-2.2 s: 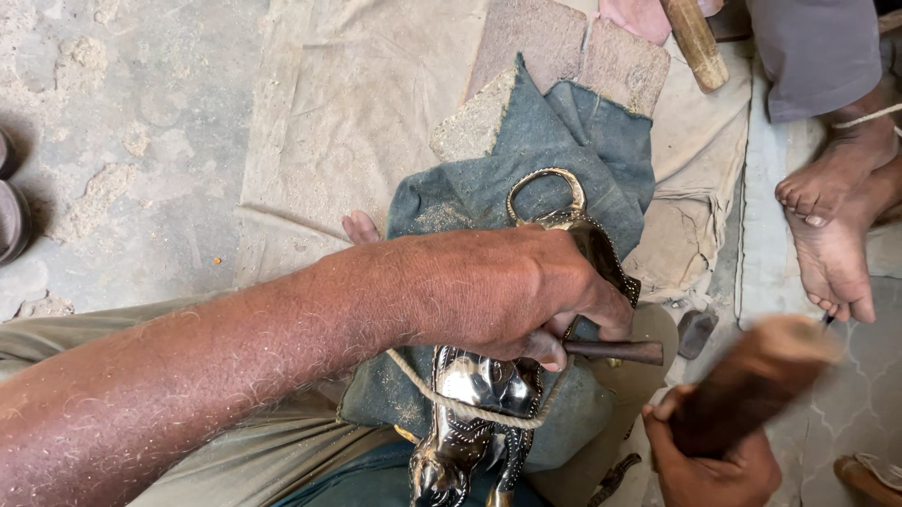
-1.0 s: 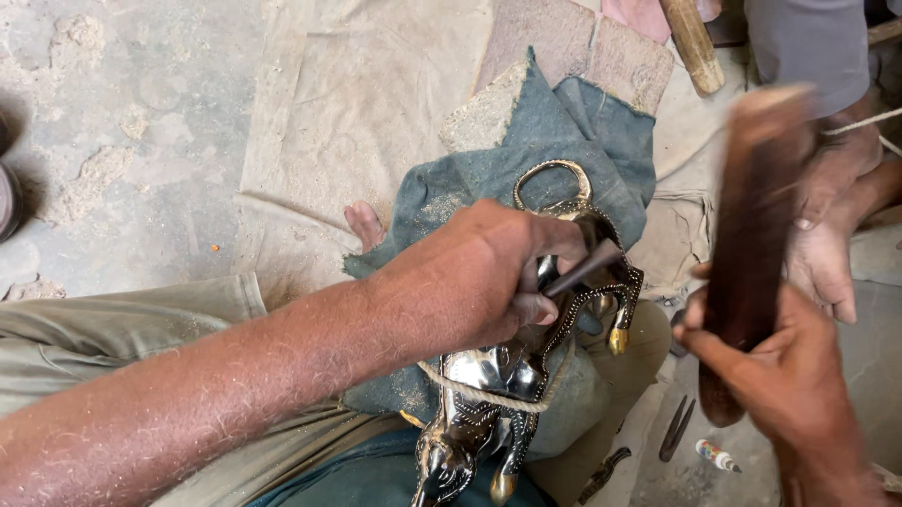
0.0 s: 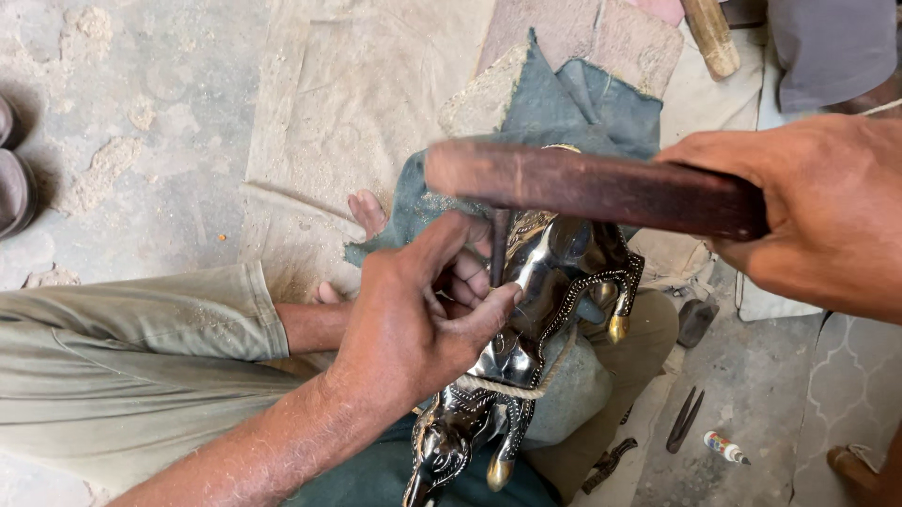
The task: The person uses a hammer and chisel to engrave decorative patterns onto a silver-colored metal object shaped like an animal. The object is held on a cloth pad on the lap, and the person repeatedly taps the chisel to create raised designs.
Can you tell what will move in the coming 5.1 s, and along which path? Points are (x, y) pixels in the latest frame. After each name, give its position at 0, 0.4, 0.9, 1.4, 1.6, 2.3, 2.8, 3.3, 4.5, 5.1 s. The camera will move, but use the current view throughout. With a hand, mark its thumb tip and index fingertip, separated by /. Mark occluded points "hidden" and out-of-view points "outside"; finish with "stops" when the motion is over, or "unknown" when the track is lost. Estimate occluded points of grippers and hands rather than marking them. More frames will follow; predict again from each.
dark wooden mallet stick: (609, 187) (731, 108) (619, 164) (677, 81) (650, 98) (717, 122) (726, 284) (705, 365) (866, 377) (655, 245)
small steel chisel: (499, 251) (496, 249) (474, 253) (500, 251) (514, 240) (542, 247) (592, 275) (615, 320) (494, 280) (503, 287)
left hand: (509, 295)/(490, 259) (511, 295)/(480, 272) (502, 284)/(463, 279) (518, 293)/(491, 277) (525, 292)/(505, 274) (542, 305)/(532, 273) (570, 314)/(578, 291) (576, 353)/(627, 315) (519, 312)/(493, 276) (521, 305)/(489, 299)
right hand: (688, 205)/(666, 156) (765, 226)/(767, 199) (764, 216)/(712, 140) (740, 193)/(676, 124) (750, 200)/(707, 145) (730, 258)/(722, 204) (694, 366)/(703, 318) (667, 406)/(690, 385) (756, 390)/(837, 301) (739, 249)/(681, 174)

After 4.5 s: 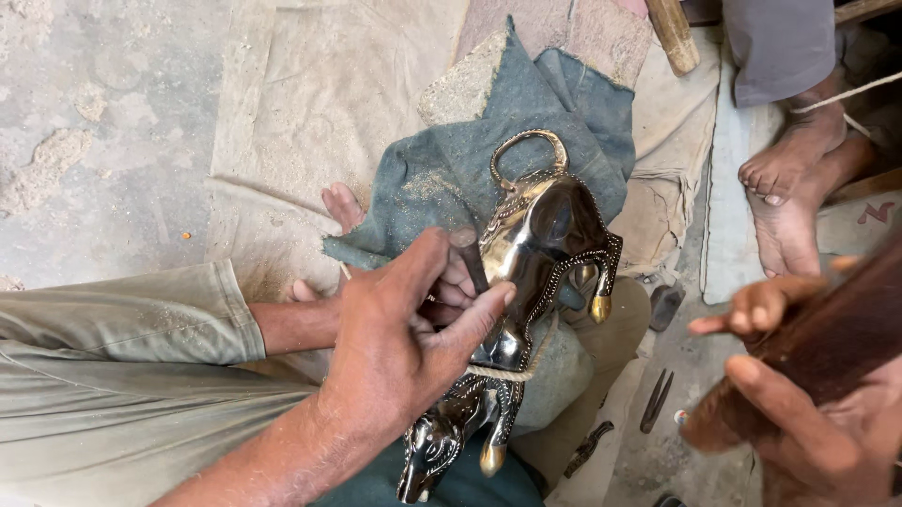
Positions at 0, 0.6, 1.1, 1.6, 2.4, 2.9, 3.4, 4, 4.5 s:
dark wooden mallet stick: (817, 345) (629, 227) (665, 184) (662, 125) (840, 332) (785, 358) (726, 378) (846, 476) (832, 270)
small steel chisel: (475, 268) (484, 274) (527, 236) (522, 237) (607, 302) (609, 301) (614, 325) (619, 369) (483, 218)
left hand: (500, 299)/(473, 263) (502, 292)/(470, 287) (531, 291)/(510, 272) (529, 298)/(500, 276) (569, 342)/(613, 289) (569, 345)/(612, 291) (570, 357)/(638, 308) (566, 361)/(627, 353) (500, 261)/(480, 232)
right hand: (721, 363)/(791, 277) (706, 229)/(652, 158) (743, 265)/(730, 207) (717, 250)/(700, 172) (717, 402)/(757, 352) (719, 415)/(746, 391) (683, 423)/(715, 405) (704, 402)/(726, 408) (713, 366)/(750, 324)

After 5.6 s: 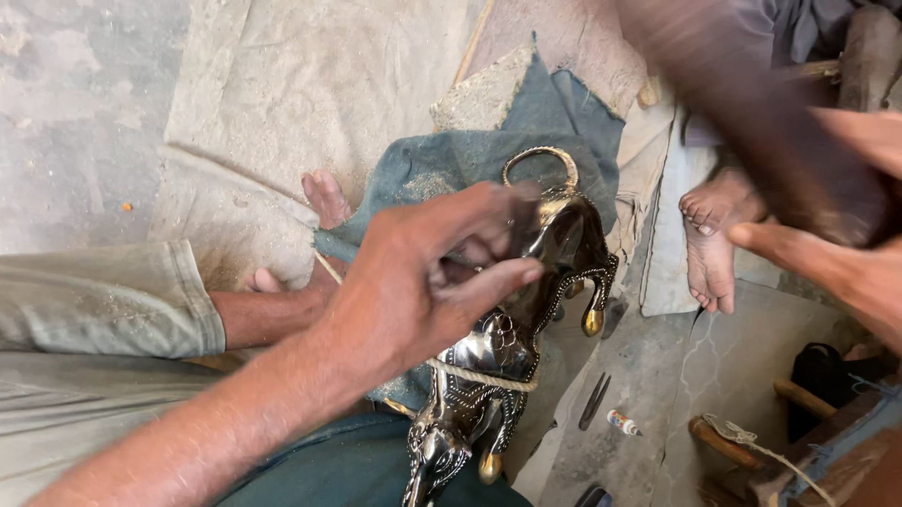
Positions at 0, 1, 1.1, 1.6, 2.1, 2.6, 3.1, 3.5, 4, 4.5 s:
dark wooden mallet stick: (740, 106) (716, 344) (803, 315) (821, 348) (724, 176) (635, 110) (693, 86) (593, 158) (787, 40) (822, 253)
small steel chisel: (519, 232) (587, 300) (586, 287) (585, 303) (539, 246) (481, 237) (501, 245) (459, 249) (453, 259) (502, 270)
left hand: (531, 279)/(530, 228) (552, 331)/(605, 282) (551, 328)/(605, 266) (549, 335)/(603, 284) (524, 297)/(536, 234) (499, 286)/(478, 250) (506, 296)/(495, 252) (486, 289)/(455, 280) (486, 289)/(447, 292) (515, 313)/(499, 272)
right hand: (744, 249)/(725, 187) (688, 418)/(704, 393) (698, 415)/(712, 385) (696, 412)/(716, 389) (715, 304)/(718, 265) (689, 208)/(661, 142) (691, 217)/(666, 161) (691, 177)/(635, 114) (677, 154)/(687, 155) (738, 226)/(787, 122)

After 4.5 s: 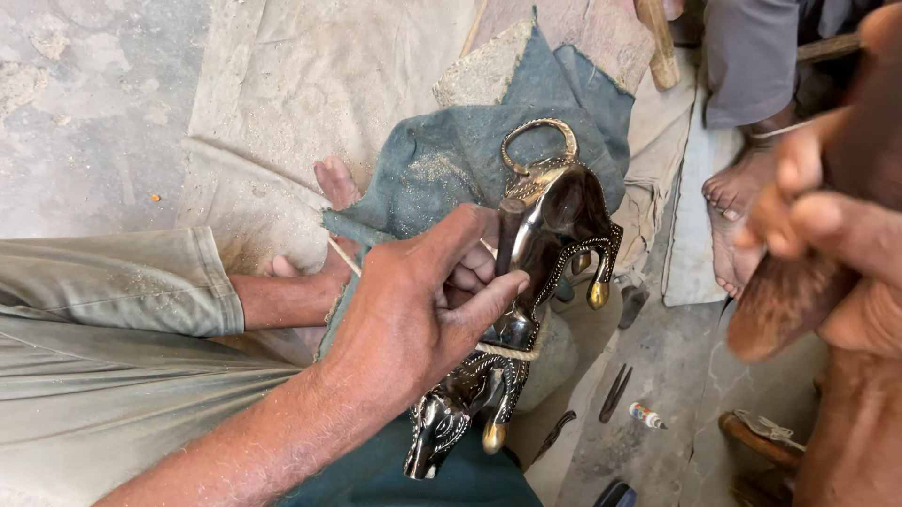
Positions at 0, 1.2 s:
dark wooden mallet stick: (839, 211) (796, 295)
small steel chisel: (506, 242) (244, 188)
left hand: (519, 285)/(503, 244) (272, 240)/(236, 196)
right hand: (747, 187)/(799, 76) (737, 296)/(772, 276)

